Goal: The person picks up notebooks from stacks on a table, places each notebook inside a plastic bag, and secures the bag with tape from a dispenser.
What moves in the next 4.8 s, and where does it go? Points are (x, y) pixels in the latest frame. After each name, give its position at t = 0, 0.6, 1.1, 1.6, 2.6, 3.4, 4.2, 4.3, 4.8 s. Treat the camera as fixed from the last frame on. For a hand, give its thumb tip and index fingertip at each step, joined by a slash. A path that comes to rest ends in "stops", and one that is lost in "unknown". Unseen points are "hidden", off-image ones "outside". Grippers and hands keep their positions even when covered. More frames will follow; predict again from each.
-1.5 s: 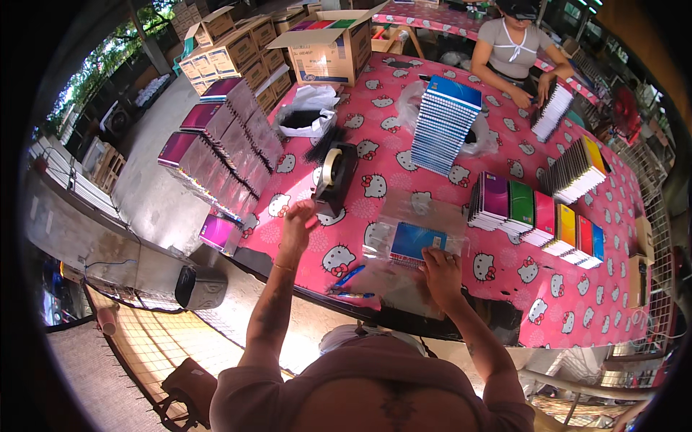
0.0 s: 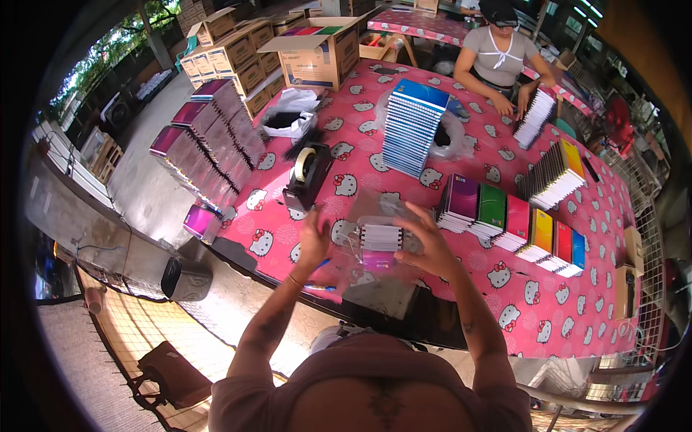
bundle of spiral notebooks in clear plastic wrap: (379, 243) (358, 239) (366, 240) (360, 241) (382, 241) (376, 255) (380, 245) (368, 244) (376, 243)
left hand: (324, 218)/(321, 203) (290, 187)/(290, 189) (288, 196)/(287, 196) (330, 226)/(334, 219) (383, 218)/(382, 191) (368, 257)/(377, 239) (334, 187)/(328, 179) (293, 190)/(287, 185) (277, 194)/(274, 195)
right hand: (401, 244)/(399, 224) (374, 236)/(374, 224) (369, 247)/(375, 225) (362, 251)/(368, 231) (389, 248)/(391, 230) (385, 260)/(384, 242) (387, 244)/(392, 229) (379, 240)/(383, 227) (388, 234)/(393, 220)

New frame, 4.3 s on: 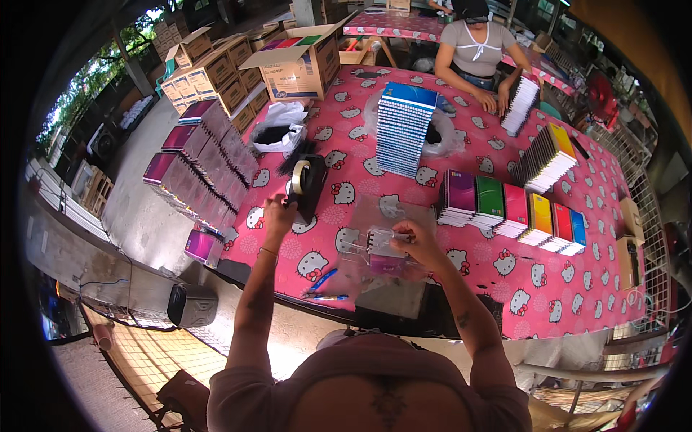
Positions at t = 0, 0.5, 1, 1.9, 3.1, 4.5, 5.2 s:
bundle of spiral notebooks in clear plastic wrap: (386, 248) (393, 247) (395, 246) (408, 256) (402, 259) (394, 262) (392, 260)
left hand: (308, 201)/(302, 197) (293, 205)/(289, 207) (394, 229)/(392, 226) (355, 237)/(339, 216) (384, 257)/(392, 250) (396, 245)/(386, 217) (391, 276)/(392, 231)
right hand: (396, 244)/(399, 231) (405, 237)/(408, 224) (403, 237)/(408, 220) (408, 274)/(416, 246) (412, 248)/(420, 229) (401, 278)/(397, 258) (398, 259)/(393, 238)

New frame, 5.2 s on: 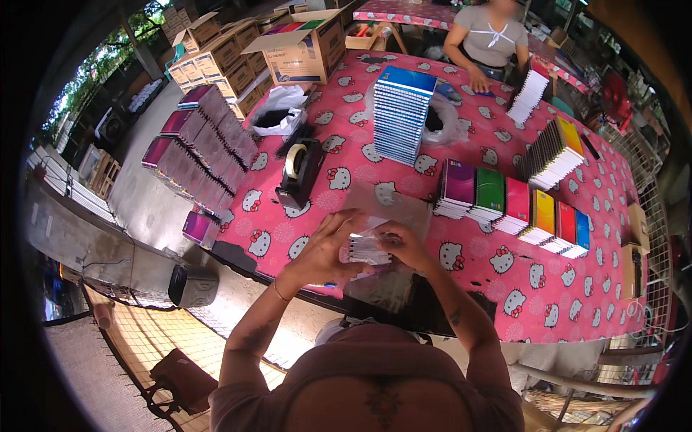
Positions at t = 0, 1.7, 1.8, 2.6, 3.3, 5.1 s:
bundle of spiral notebooks in clear plastic wrap: (369, 251) (373, 252) (371, 253) (365, 256) (388, 264) (392, 279)
left hand: (366, 269)/(366, 221) (277, 204)/(280, 203) (276, 206)/(279, 205) (351, 235)/(355, 226) (385, 284)/(375, 253) (381, 294)/(367, 260)
right hand: (377, 249)/(372, 227) (382, 249)/(389, 238) (380, 249)/(388, 238) (380, 247)/(385, 232) (399, 256)/(398, 240) (427, 272)/(415, 261)

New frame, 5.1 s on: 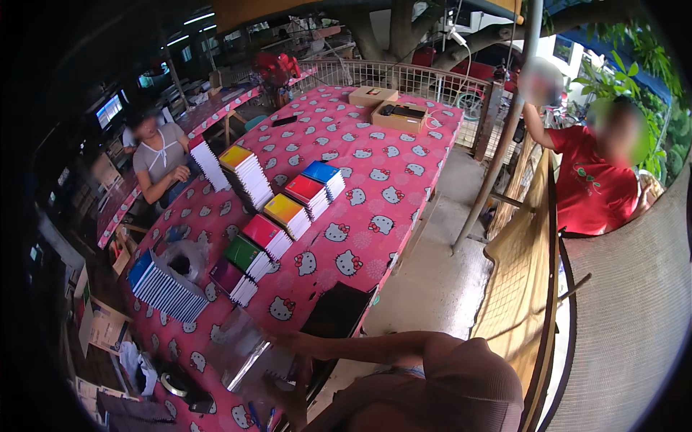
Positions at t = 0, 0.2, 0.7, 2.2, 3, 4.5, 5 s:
bundle of spiral notebooks in clear plastic wrap: (279, 364) (303, 337) (367, 259) (364, 266) (362, 271) stops
left hand: (298, 376)/(263, 374) (308, 344)/(287, 340) (358, 265)/(352, 263) (359, 268)/(356, 267) (358, 274)/(355, 280) stops
right hand: (271, 339)/(265, 342) (300, 302)/(290, 313) (367, 243)/(355, 255) (367, 250)/(356, 259) (364, 263)/(356, 269) stops

